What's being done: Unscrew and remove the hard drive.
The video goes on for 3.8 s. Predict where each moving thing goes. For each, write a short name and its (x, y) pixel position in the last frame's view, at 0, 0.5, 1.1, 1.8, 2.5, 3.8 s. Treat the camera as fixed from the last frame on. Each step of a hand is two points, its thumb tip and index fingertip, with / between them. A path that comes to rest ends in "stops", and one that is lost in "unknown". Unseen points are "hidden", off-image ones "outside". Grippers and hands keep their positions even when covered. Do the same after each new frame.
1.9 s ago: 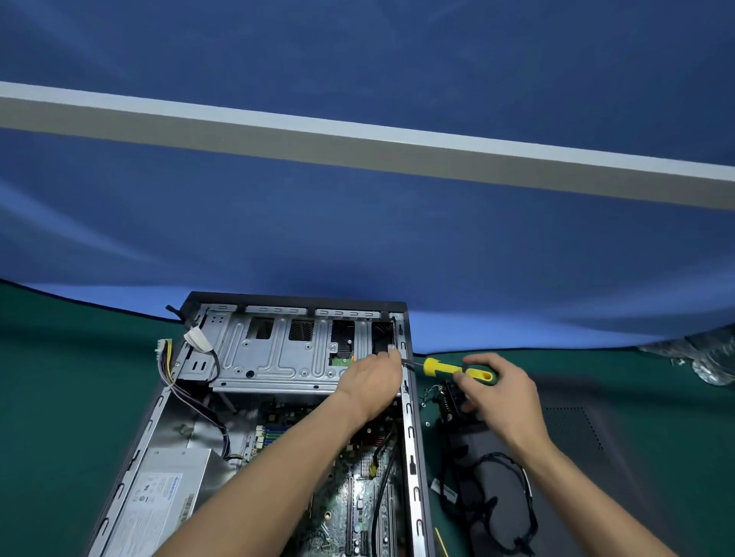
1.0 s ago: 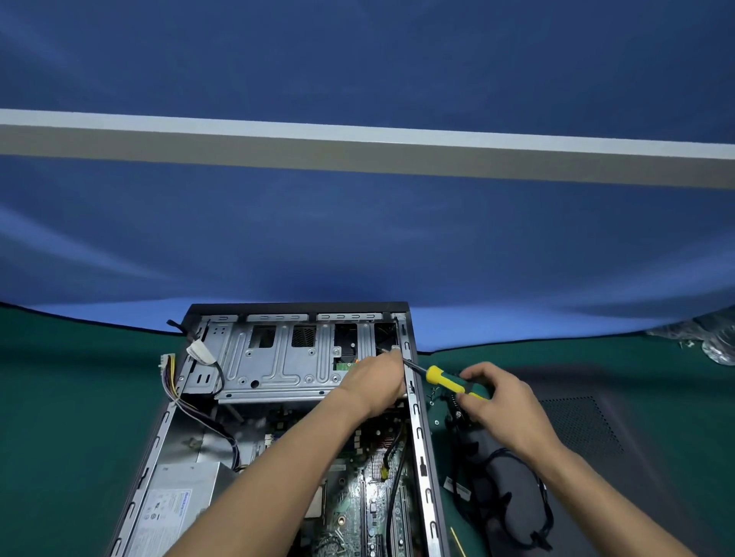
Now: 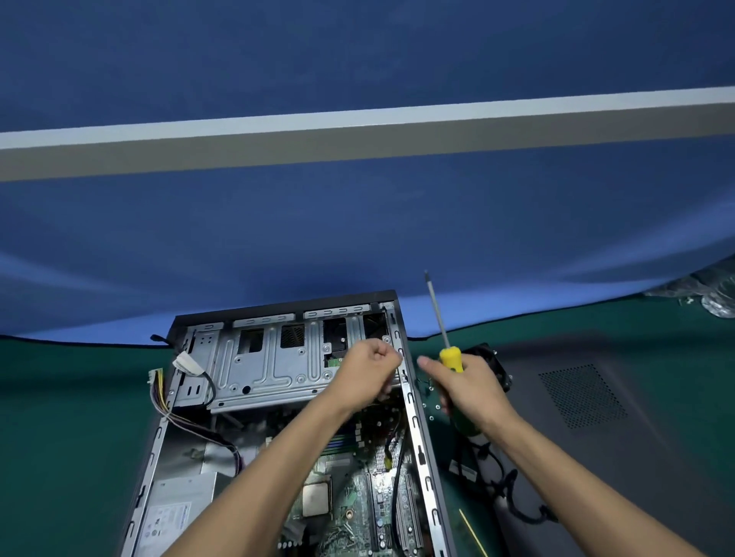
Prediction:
green and yellow screwdriver: (450, 356) (489, 375) (434, 397) (435, 357) (422, 389) (630, 446)
hard drive with blue and white label: (349, 348) (349, 348) (349, 348) (349, 348) (369, 394) (532, 413)
left hand: (397, 357)/(400, 364) (426, 366)/(422, 379) (385, 360)/(388, 375) (383, 355)/(386, 372) (366, 404)/(361, 399) (492, 453)/(499, 438)
right hand: (418, 357)/(434, 384) (458, 382)/(463, 397) (425, 398)/(431, 413) (411, 352)/(427, 370) (401, 383)/(425, 389) (565, 434)/(576, 442)

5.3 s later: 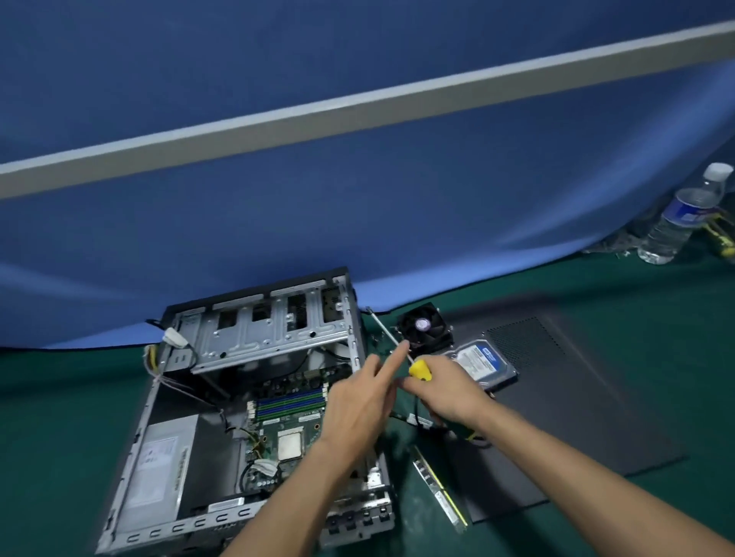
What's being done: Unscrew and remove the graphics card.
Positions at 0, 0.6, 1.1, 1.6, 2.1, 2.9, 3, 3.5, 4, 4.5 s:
green and yellow screwdriver: (418, 368) (278, 389) (292, 423) (315, 453) (314, 456) (308, 466) (312, 462) (318, 461) (314, 464) (300, 469)
left hand: (393, 389)/(400, 344) (282, 396)/(285, 393) (297, 448)/(308, 445) (308, 472)/(314, 476) (307, 466)/(318, 472) (309, 465)/(321, 471) (309, 464)/(320, 471) (308, 464)/(320, 470) (307, 463)/(319, 471) (307, 457)/(312, 468)
right hand: (398, 378)/(418, 386) (287, 367)/(304, 366) (295, 392)/(304, 391) (315, 420)/(328, 418) (311, 425)/(329, 423) (307, 437)/(322, 432) (310, 430)/(327, 427) (322, 428)/(330, 424) (314, 433)/(328, 431) (284, 443)/(310, 433)

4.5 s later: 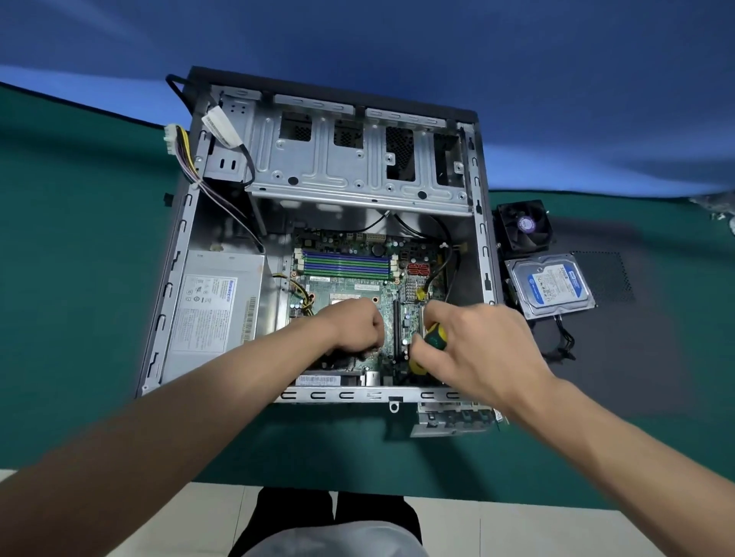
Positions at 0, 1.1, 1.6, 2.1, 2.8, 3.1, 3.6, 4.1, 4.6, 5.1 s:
green and yellow screwdriver: (419, 364) (424, 354) (429, 358) (432, 355) (433, 358) (435, 356) (434, 359) (432, 356) (437, 356) (440, 358)
left hand: (373, 334)/(382, 348) (372, 332)/(370, 347) (369, 332)/(372, 346) (369, 334)/(374, 347) (369, 334)/(373, 348) (372, 331)/(373, 343) (371, 333)/(375, 344) (373, 329)/(380, 340) (373, 330)/(373, 342) (405, 371)/(400, 366)
right hand: (406, 332)/(428, 325) (416, 339)/(428, 319) (424, 339)/(426, 325) (425, 336)/(423, 313) (431, 321)/(433, 315) (435, 333)/(433, 314) (429, 313)/(440, 323) (427, 317)/(433, 327) (436, 322)/(433, 313) (443, 332)/(428, 302)

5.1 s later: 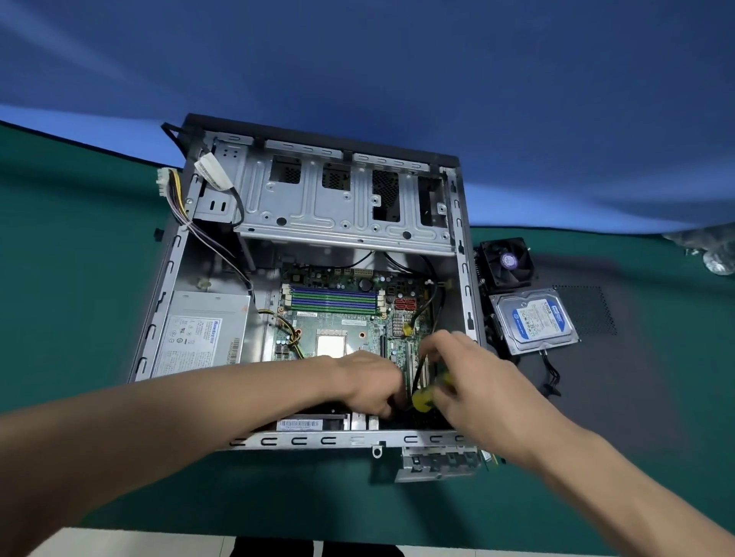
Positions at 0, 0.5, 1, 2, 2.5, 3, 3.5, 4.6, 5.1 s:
green and yellow screwdriver: (423, 400) (422, 400) (431, 395) (520, 329) (563, 322) (536, 319) (463, 293) (529, 311) (489, 307)
small silver screw: hidden hidden hidden (437, 341) (528, 333) (509, 321) hidden hidden hidden
left hand: (391, 409)/(386, 404) (388, 405)/(385, 398) (389, 417)/(382, 405) (424, 314)/(428, 320) (523, 319)/(532, 329) (494, 286)/(497, 309) (477, 266)/(480, 288) (475, 305)/(486, 293) (439, 315)/(436, 311)
right hand: (426, 373)/(411, 342) (424, 369)/(418, 361) (440, 383)/(439, 364) (479, 329)/(507, 362) (527, 324)/(533, 336) (510, 321)/(510, 327) (456, 295)/(459, 306) (526, 325)/(535, 332) (500, 279)/(523, 277)

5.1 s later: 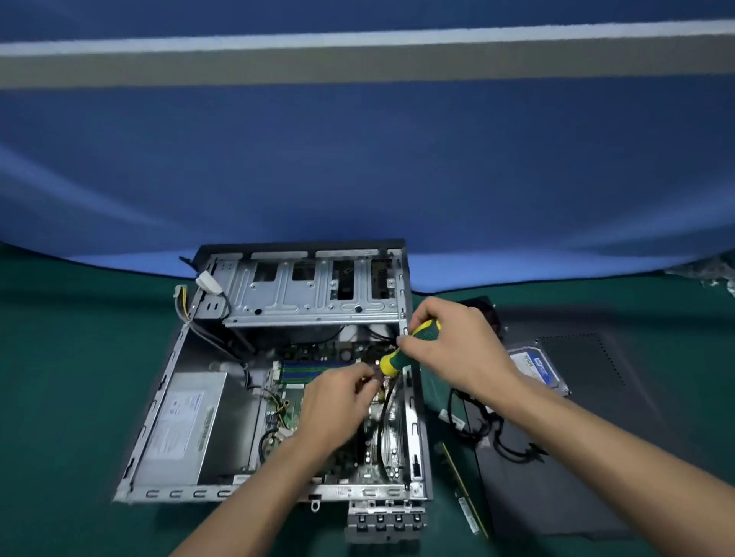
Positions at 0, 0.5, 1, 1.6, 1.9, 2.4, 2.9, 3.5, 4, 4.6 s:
green and yellow screwdriver: (390, 364) (382, 413) (386, 432) (382, 446) (382, 445) (369, 446) (372, 453) (370, 451) (369, 451) (365, 454)
black cable with orange connector: (386, 408) (386, 408) (382, 408) (379, 422) (381, 423) (375, 426) (375, 430) (373, 430) (372, 428) (385, 382)
left hand: (378, 376)/(379, 373) (389, 466)/(383, 466) (372, 444)/(366, 450) (363, 447)/(379, 455) (359, 447)/(377, 457) (367, 446)/(370, 459) (367, 446)/(375, 460) (367, 458)/(373, 475) (367, 457)/(371, 474) (370, 452)/(366, 466)
right hand: (398, 339)/(415, 336) (379, 371)/(390, 378) (373, 392)/(386, 394) (367, 410)/(379, 414) (371, 407)/(382, 412) (342, 423)/(365, 416) (352, 432)/(365, 425) (360, 429)/(358, 418) (351, 424)/(361, 419) (351, 438)/(343, 417)

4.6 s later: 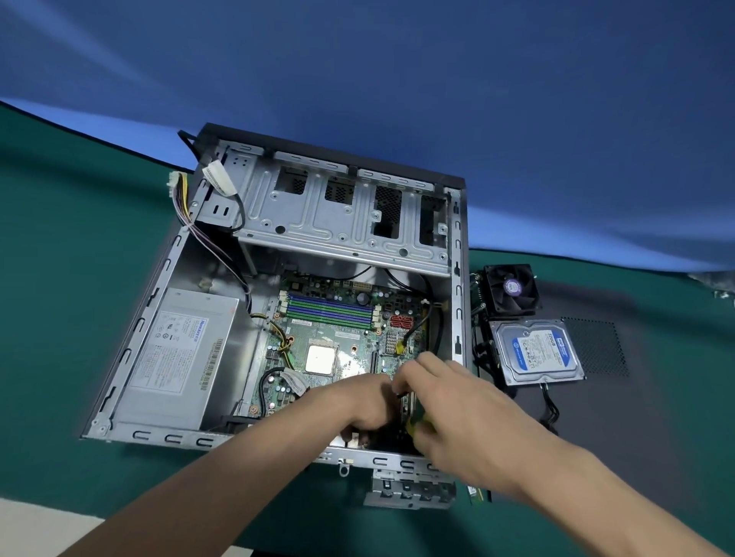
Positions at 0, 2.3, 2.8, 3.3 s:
green and yellow screwdriver: (416, 426) (419, 420) (426, 423) (444, 391)
black cable with orange connector: (434, 345) (365, 352) stops
right hand: (401, 406)/(389, 379) (411, 410)/(399, 373) (419, 403)/(416, 388) (423, 381)/(433, 368)

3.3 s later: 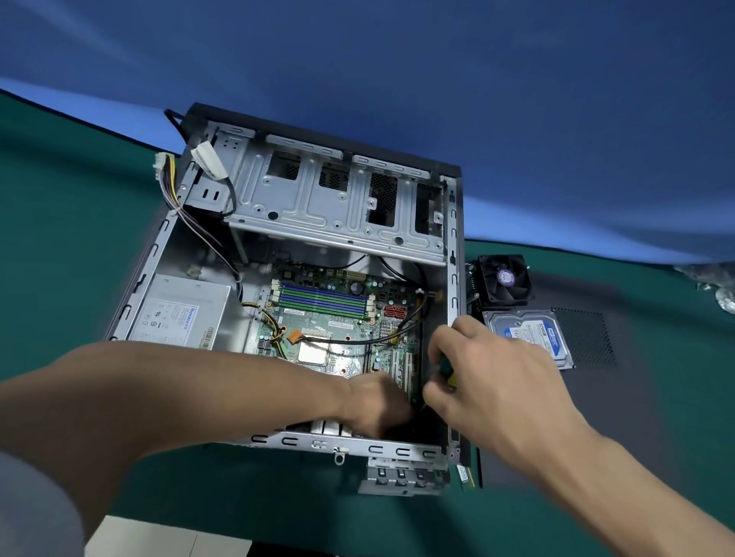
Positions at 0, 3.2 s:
green and yellow screwdriver: (441, 379) (453, 361)
right hand: (420, 369)/(430, 357) (448, 339)/(466, 332)

